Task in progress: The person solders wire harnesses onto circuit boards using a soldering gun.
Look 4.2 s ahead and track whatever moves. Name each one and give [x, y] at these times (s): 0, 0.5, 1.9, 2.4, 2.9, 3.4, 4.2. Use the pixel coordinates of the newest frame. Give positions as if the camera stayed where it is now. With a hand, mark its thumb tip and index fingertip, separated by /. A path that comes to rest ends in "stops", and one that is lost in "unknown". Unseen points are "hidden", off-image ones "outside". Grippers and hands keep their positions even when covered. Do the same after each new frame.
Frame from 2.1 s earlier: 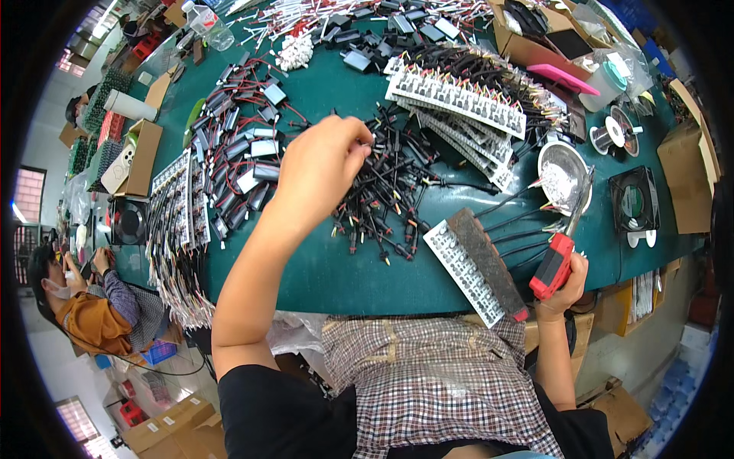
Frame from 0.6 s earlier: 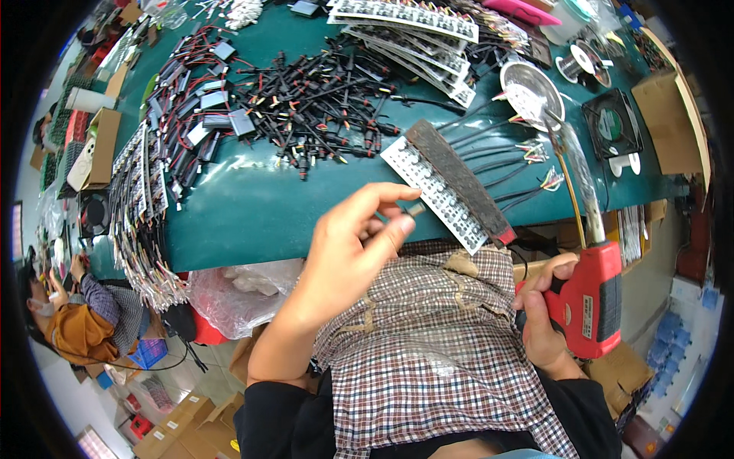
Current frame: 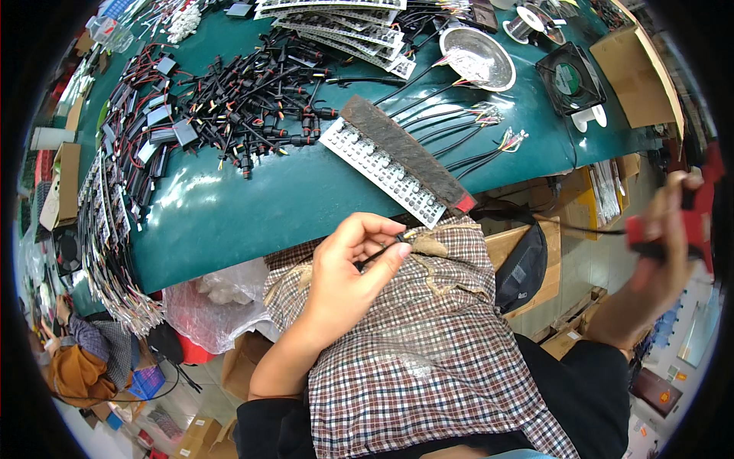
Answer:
red soldering gun: [695, 218] [493, 179] [498, 186] [501, 180] [501, 174] [489, 164] [482, 192]
black connector cable: [374, 255] [385, 266] [383, 268] [382, 264] [406, 252] [381, 248] [310, 185]
left hand: [405, 248]/[396, 226] [416, 266]/[397, 244] [410, 257]/[403, 241] [407, 252]/[400, 236] [404, 261]/[404, 237] [399, 243]/[388, 225] [323, 174]/[311, 166]
right hand: [668, 209]/[678, 167] [425, 258]/[440, 209] [421, 255]/[448, 216] [425, 247]/[450, 203] [422, 255]/[442, 206] [414, 245]/[436, 196] [447, 283]/[441, 222]

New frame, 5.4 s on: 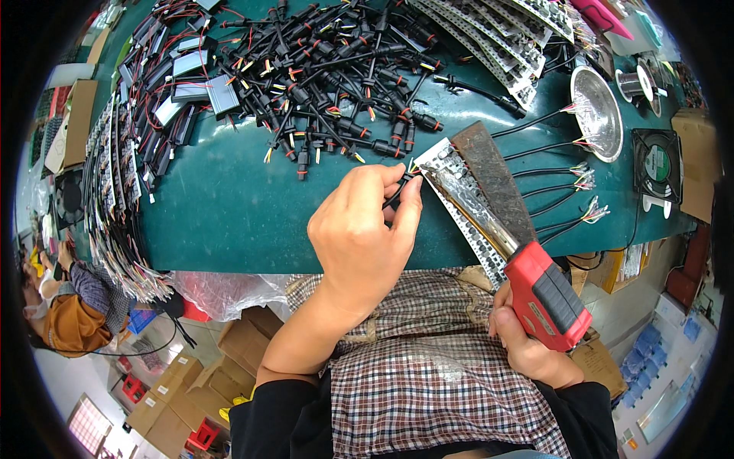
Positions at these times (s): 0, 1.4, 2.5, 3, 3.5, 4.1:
red soldering gun: [528, 264] [541, 275] [545, 278] [535, 272] [546, 278] [550, 279]
right hand: [489, 317]/[488, 295] [500, 324]/[503, 309] [501, 322]/[507, 313] [490, 323]/[492, 305] [498, 324]/[500, 311] [503, 325]/[501, 311]

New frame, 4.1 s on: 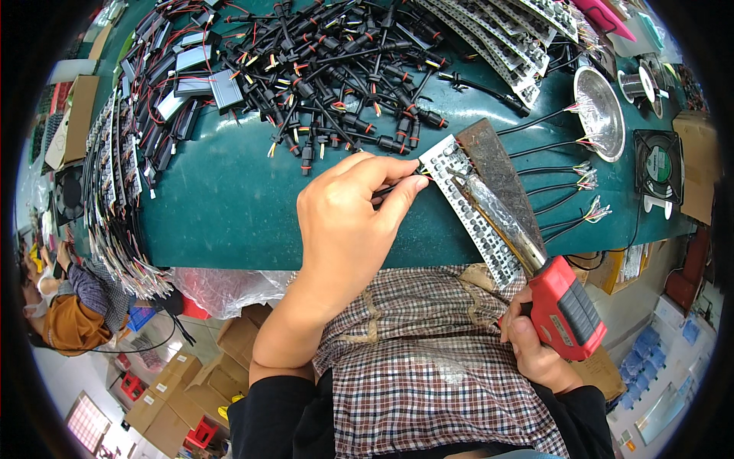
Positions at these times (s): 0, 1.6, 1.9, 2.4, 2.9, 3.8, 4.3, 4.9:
red soldering gun: [553, 278] [549, 276] [562, 270] [563, 276] [557, 278] [557, 263] [540, 285] [537, 282]
black connector cable: [383, 192] hidden [376, 197] [416, 180] [391, 177] hidden hidden hidden
left hand: [415, 180]/[407, 166] [415, 186]/[412, 170] [404, 183]/[410, 162] [394, 175]/[409, 165] [402, 180]/[410, 162] [403, 185]/[410, 173] [402, 185]/[407, 174] [407, 190]/[408, 178]
right hand: [505, 323]/[503, 309] [502, 324]/[503, 307] [518, 315]/[520, 301] [515, 322]/[521, 297] [509, 322]/[507, 310] [508, 303]/[506, 294] [496, 328]/[499, 311] [495, 327]/[495, 309]

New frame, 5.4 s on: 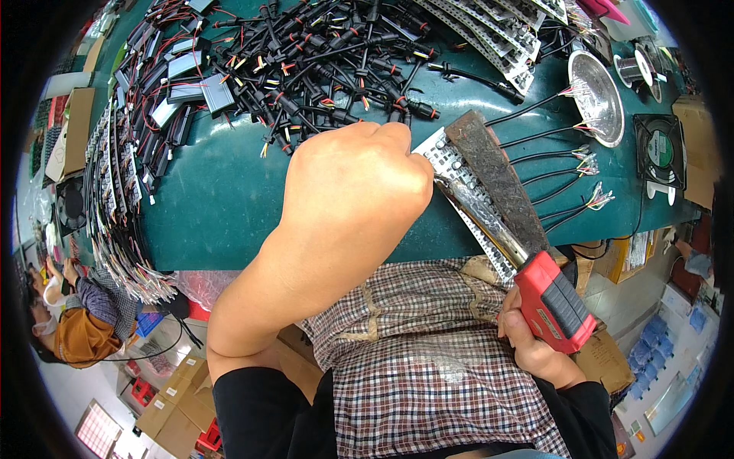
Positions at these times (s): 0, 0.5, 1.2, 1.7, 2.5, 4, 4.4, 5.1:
red soldering gun: [538, 273] [570, 279] [618, 261] [624, 266] [635, 280] [612, 270] [612, 274] [586, 255]
black connector cable: hidden hidden hidden hidden hidden hidden [283, 26] [452, 280]
left hand: [400, 183]/[402, 171] [403, 182]/[401, 173] [401, 179]/[399, 170] [424, 186]/[424, 172] outside [301, 69]/[290, 54] [271, 42]/[251, 23] [475, 280]/[471, 261]
right hand: [498, 318]/[500, 296] [516, 318]/[521, 315] [576, 295]/[571, 291] [583, 294]/[576, 291] [587, 305]/[584, 295] [571, 303]/[566, 301] [570, 307]/[566, 303] [505, 300]/[529, 279]

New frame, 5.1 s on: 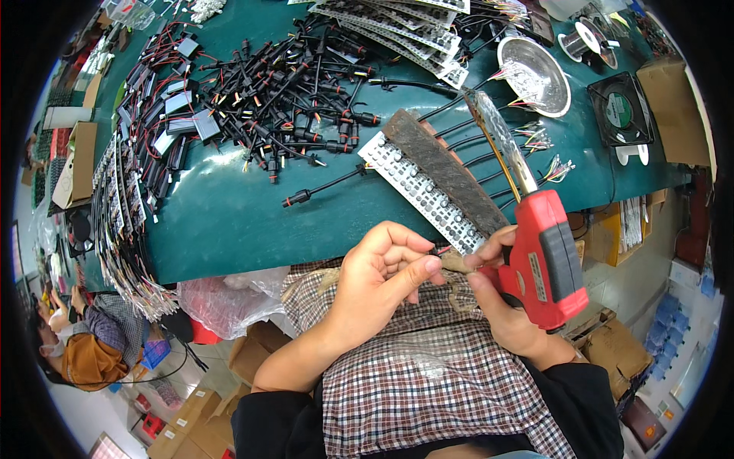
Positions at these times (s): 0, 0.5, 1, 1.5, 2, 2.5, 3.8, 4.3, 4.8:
red soldering gun: [540, 218] [538, 215] [544, 218] [539, 207] [544, 224] [513, 254] [510, 248] [516, 247] [508, 243]
black connector cable: [411, 260] [425, 285] [414, 282] [422, 281] [390, 236] [364, 204] [368, 201] stops
left hand: [431, 258]/[428, 243] [444, 285]/[440, 272] [437, 277]/[431, 259] [439, 278]/[435, 258] [408, 238]/[395, 220] [376, 194]/[365, 188] stops
right hand: [467, 276]/[485, 250] [460, 280]/[479, 246] [455, 284]/[487, 243] [458, 267]/[486, 229] [467, 280]/[487, 244] [475, 308]/[478, 290] [475, 303]/[472, 280] [478, 301]/[476, 283] [474, 298]/[472, 275]

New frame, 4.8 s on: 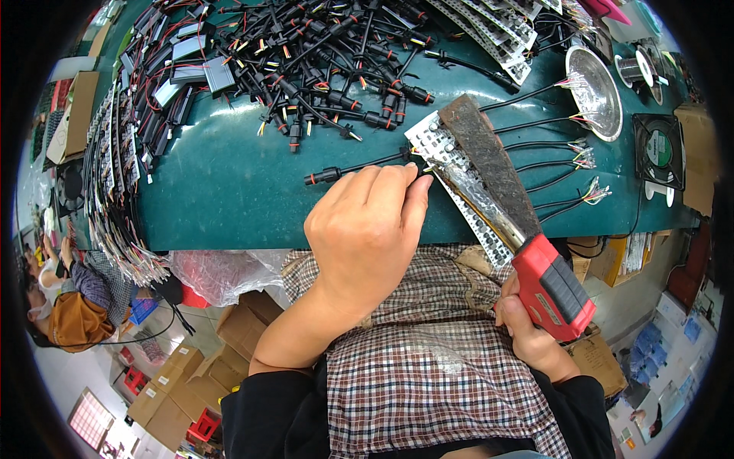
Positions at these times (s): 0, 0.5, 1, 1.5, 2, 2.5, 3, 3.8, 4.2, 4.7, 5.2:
red soldering gun: [537, 256] [551, 262] [551, 262] [553, 260] [553, 261] [558, 259] [563, 252] [566, 252] [544, 267] [534, 263] [542, 269]
black connector cable: [411, 182] [411, 181] [412, 180] [406, 184] [401, 181] [398, 181] [398, 172] [409, 173] stops
right hand: [494, 305]/[495, 281] [503, 307]/[504, 295] [506, 303]/[507, 296] [507, 302]/[509, 298] [509, 301]/[509, 302] [512, 296]/[511, 302] [521, 291]/[515, 291] [509, 308]/[521, 257] [501, 311]/[504, 286] [496, 305]/[498, 276] [500, 313]/[504, 285]

